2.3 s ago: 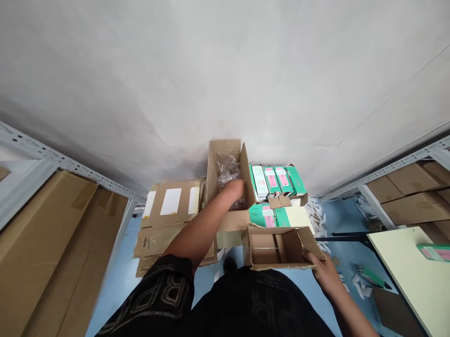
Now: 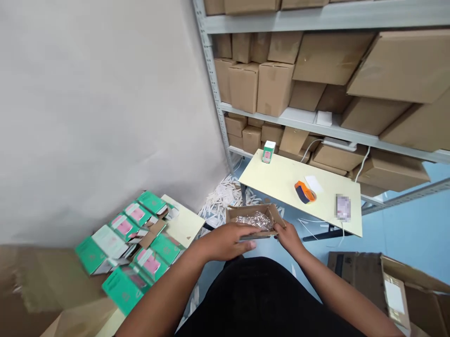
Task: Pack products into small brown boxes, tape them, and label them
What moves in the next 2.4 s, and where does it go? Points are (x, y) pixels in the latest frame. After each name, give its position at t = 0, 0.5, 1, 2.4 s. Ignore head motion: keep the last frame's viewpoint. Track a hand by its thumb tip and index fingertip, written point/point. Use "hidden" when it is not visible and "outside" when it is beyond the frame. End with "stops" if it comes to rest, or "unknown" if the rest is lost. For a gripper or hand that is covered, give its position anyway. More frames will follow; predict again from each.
small brown cardboard box: (253, 221) (273, 177) (276, 170) (279, 157)
clear plastic cushioning wrap: (254, 220) (275, 178) (276, 172) hidden
green and white product carton: (268, 152) (268, 152) (268, 152) (282, 170)
left hand: (255, 245)/(264, 232) (232, 187)/(237, 183) (253, 169)/(256, 168) (271, 147)/(266, 147)
right hand: (275, 225)/(273, 230) (287, 187)/(286, 187) (286, 177)/(286, 178) (297, 158)/(295, 163)

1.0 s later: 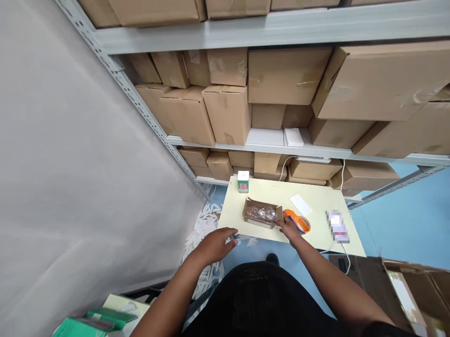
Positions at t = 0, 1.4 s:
green and white product carton: (243, 182) (268, 206)
left hand: (235, 240)/(239, 231) (249, 192)/(242, 194)
right hand: (277, 219)/(276, 217) (285, 201)/(283, 203)

